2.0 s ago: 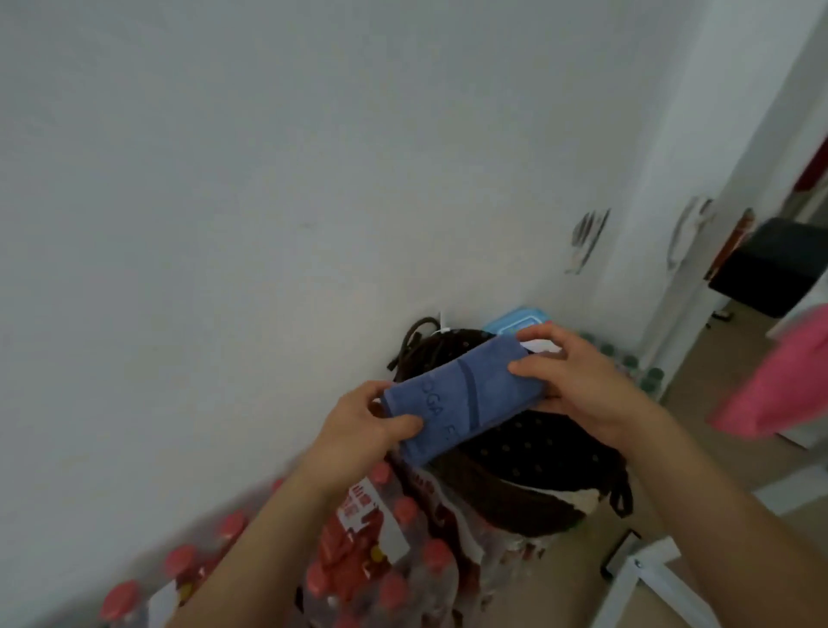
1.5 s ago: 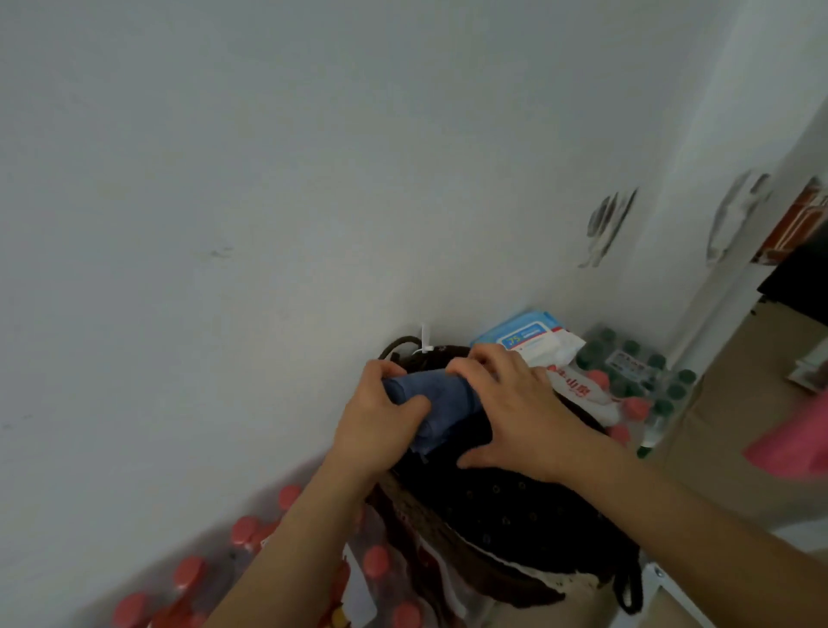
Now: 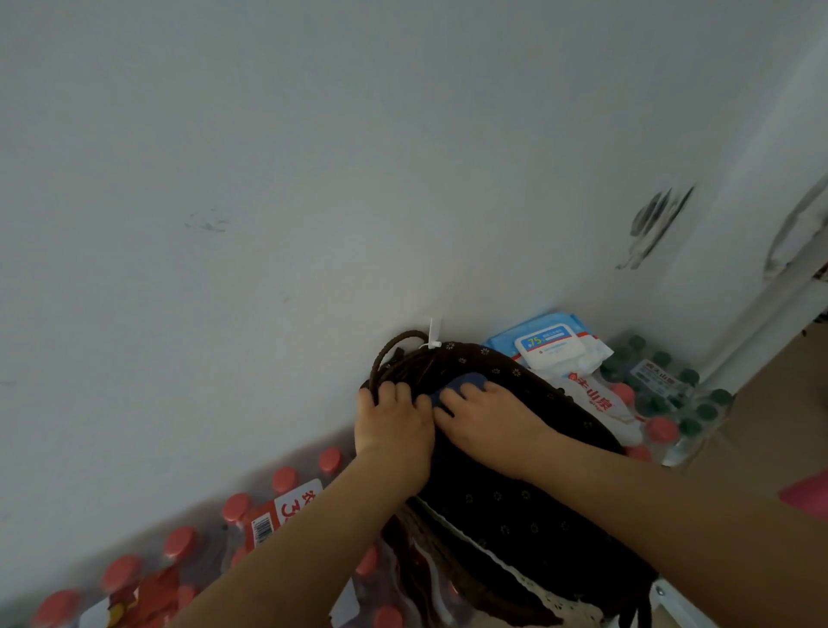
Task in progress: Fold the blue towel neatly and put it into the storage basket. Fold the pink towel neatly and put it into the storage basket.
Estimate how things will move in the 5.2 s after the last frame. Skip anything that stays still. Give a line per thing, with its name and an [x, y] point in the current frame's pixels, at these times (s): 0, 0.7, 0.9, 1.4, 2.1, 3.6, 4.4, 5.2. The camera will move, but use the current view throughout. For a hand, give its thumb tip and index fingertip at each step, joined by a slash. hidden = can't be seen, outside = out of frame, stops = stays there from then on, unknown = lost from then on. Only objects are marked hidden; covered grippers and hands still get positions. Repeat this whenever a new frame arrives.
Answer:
blue towel: [459, 388] [444, 435] [431, 406] [441, 410] [441, 422] hidden hidden hidden
left hand: [410, 454]/[414, 400] [407, 415]/[407, 413] [385, 383]/[375, 388] [424, 422]/[411, 430] [419, 420]/[424, 416] unknown
right hand: [471, 443]/[458, 422] [477, 448]/[463, 431] [457, 398]/[445, 376] [452, 423]/[451, 413] [451, 407]/[452, 393] unknown

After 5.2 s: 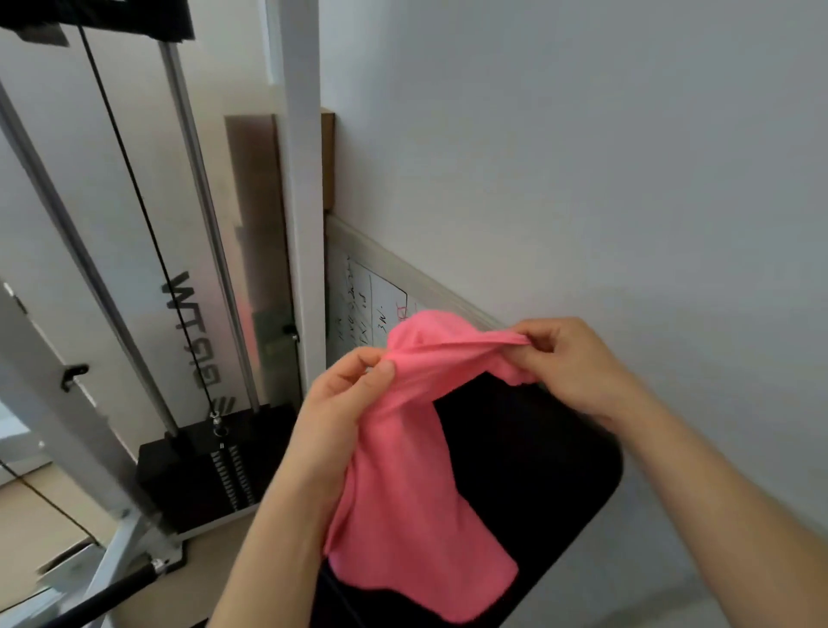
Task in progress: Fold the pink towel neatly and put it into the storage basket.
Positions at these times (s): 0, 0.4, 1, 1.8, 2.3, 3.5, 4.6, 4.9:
pink towel: [411, 466] [595, 510] hidden hidden hidden hidden hidden hidden
left hand: [404, 366]/[405, 367] [566, 333]/[587, 354] unknown
right hand: [500, 351]/[486, 353] [811, 489]/[730, 466] unknown

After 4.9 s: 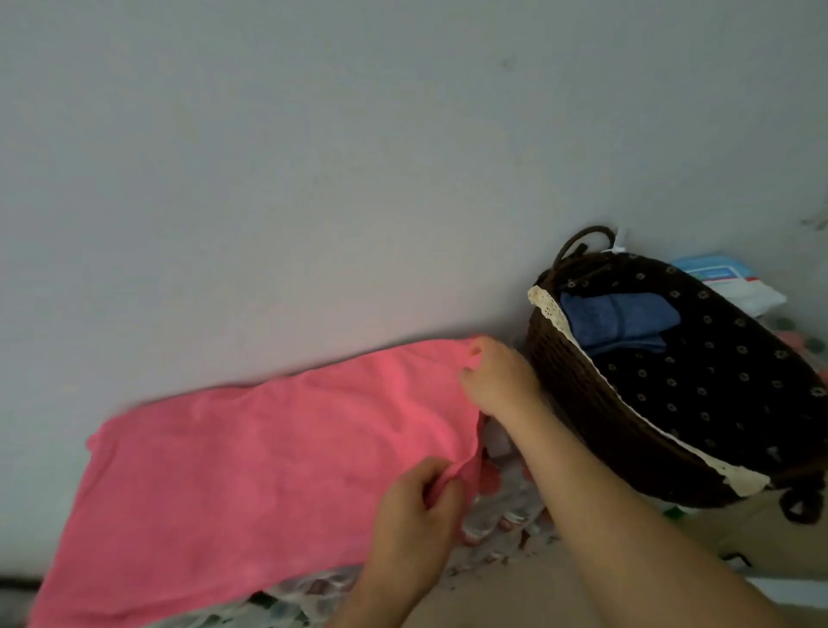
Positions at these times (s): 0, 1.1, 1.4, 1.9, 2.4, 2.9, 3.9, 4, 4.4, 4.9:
pink towel: [265, 482] [123, 540] [118, 538] [141, 522] [178, 510] [210, 499] [346, 474] [345, 473] [297, 475] [238, 502]
left hand: [458, 480]/[460, 496] outside outside [23, 624]/[52, 580] [266, 616]/[246, 588] [309, 537]/[322, 532] [256, 515]/[244, 535] [254, 509]/[233, 527] [179, 538]/[176, 531] [110, 570]/[118, 583]
right hand: [469, 369]/[471, 354] [92, 408]/[82, 387] [64, 443]/[65, 421] [184, 410]/[195, 372] [275, 385]/[288, 393] [328, 373]/[319, 369] [263, 395]/[267, 377] [271, 395]/[266, 382] [245, 385]/[233, 384] [175, 428]/[173, 417]

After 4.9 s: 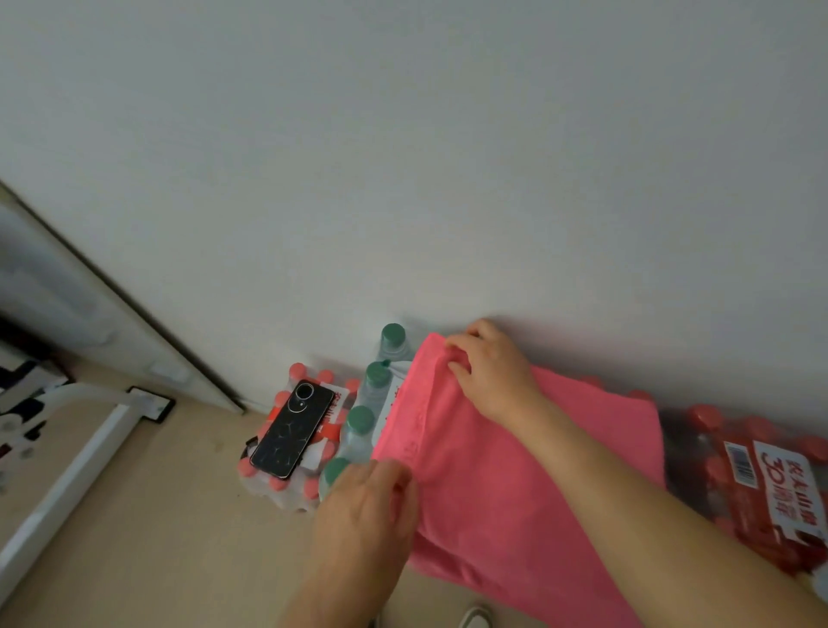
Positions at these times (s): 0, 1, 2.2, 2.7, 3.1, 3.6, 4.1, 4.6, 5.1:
pink towel: [517, 482] [487, 481] [515, 481] [555, 504] [476, 542] [487, 563] [519, 466] [519, 454] [510, 463]
left hand: [414, 485]/[413, 497] [376, 448]/[358, 464] [420, 471]/[397, 492] [415, 452]/[390, 467] [288, 401]/[248, 432] [374, 361]/[364, 363] [434, 320]/[433, 321] [423, 299]/[422, 310] [421, 315]/[419, 323]
right hand: [451, 361]/[448, 348] [453, 339]/[440, 334] [512, 319]/[488, 308] [708, 332]/[695, 306] outside [768, 443]/[749, 450] [703, 384]/[679, 356] [660, 352]/[660, 340] [634, 372]/[636, 371]

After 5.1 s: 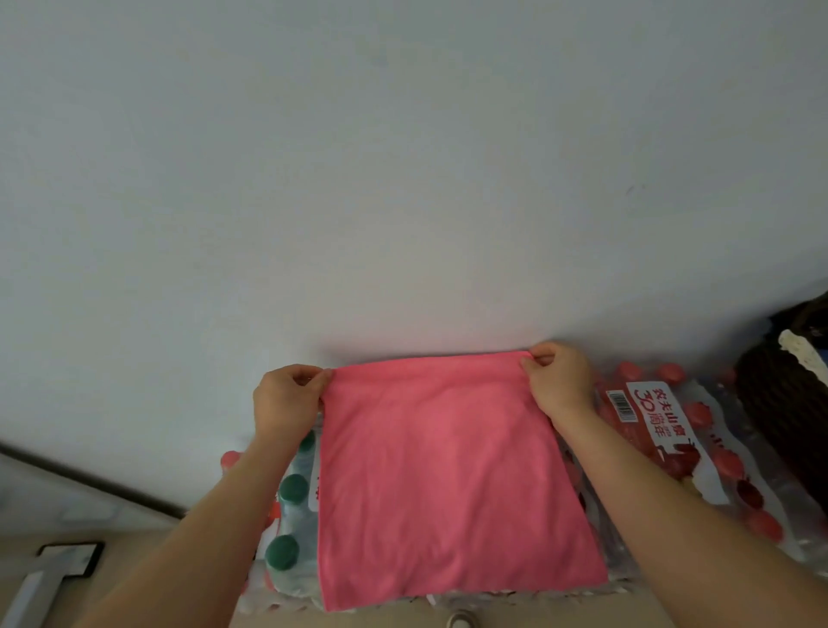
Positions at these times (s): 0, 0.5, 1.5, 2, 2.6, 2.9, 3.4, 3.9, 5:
pink towel: [446, 477] [442, 474] [427, 505] [423, 517] [419, 526] [427, 463] [421, 443] [424, 445] [387, 487]
left hand: [329, 368]/[329, 375] [320, 464]/[312, 486] [334, 623]/outside outside [300, 626]/outside [309, 429]/[308, 425] [312, 404]/[309, 408] [330, 412]/[331, 412] [260, 561]/[266, 556]
right hand: [524, 358]/[526, 357] [571, 432]/[578, 423] [584, 569]/[583, 562] [573, 620]/[572, 590] [590, 592]/[573, 581] [539, 412]/[531, 401] [512, 366]/[513, 366] [513, 376]/[496, 373] [524, 553]/[512, 536]

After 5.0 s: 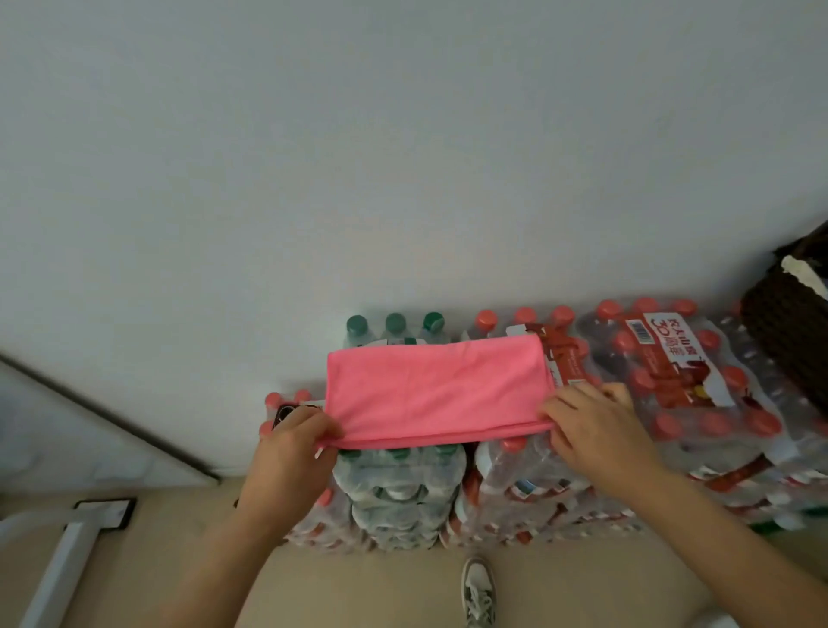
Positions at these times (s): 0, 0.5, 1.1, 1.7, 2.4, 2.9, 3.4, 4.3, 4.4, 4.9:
pink towel: [437, 391] [435, 394] [436, 393] [438, 393] [442, 401] [433, 383] [390, 399] [388, 396] [389, 398] [401, 408]
left hand: [330, 451]/[338, 444] [404, 453]/[399, 438] [400, 409]/[388, 425] [384, 453]/[400, 446] [348, 369]/[345, 375] [355, 374]/[337, 367] [290, 421]/[291, 370] [337, 364]/[345, 301] [358, 368]/[370, 311] [342, 420]/[347, 405]
right hand: [558, 446]/[548, 430] [536, 441]/[539, 431] [539, 422]/[543, 419] [562, 426]/[564, 425] [524, 353]/[529, 355] [478, 338]/[480, 307] [364, 419]/[370, 360] [381, 391]/[367, 353] [367, 381]/[359, 354] [423, 384]/[398, 368]

